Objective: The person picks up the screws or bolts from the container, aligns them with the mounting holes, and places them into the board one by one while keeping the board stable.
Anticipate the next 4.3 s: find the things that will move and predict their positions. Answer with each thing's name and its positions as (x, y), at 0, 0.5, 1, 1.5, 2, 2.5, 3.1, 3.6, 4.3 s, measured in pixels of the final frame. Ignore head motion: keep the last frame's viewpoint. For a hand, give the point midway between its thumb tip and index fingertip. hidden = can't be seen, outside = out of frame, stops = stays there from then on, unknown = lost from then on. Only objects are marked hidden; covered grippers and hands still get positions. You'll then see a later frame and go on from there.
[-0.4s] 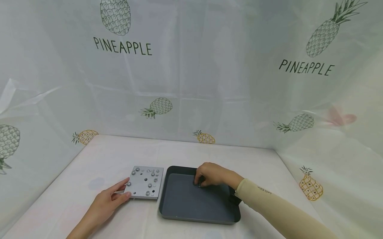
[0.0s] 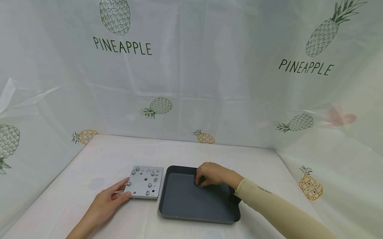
small silver screw: hidden (201, 187) (201, 187) (200, 187) (202, 187) (201, 187) (200, 186) (199, 184) (188, 178)
right hand: (200, 189) (201, 190) (200, 190) (199, 190) (199, 189) (200, 189) (199, 186) (199, 184) (188, 178)

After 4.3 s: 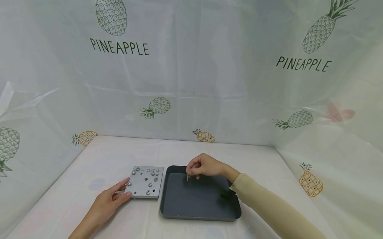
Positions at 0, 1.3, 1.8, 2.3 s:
small silver screw: (187, 177) (155, 185) (153, 188) (152, 189)
right hand: (188, 177) (156, 187) (154, 190) (153, 192)

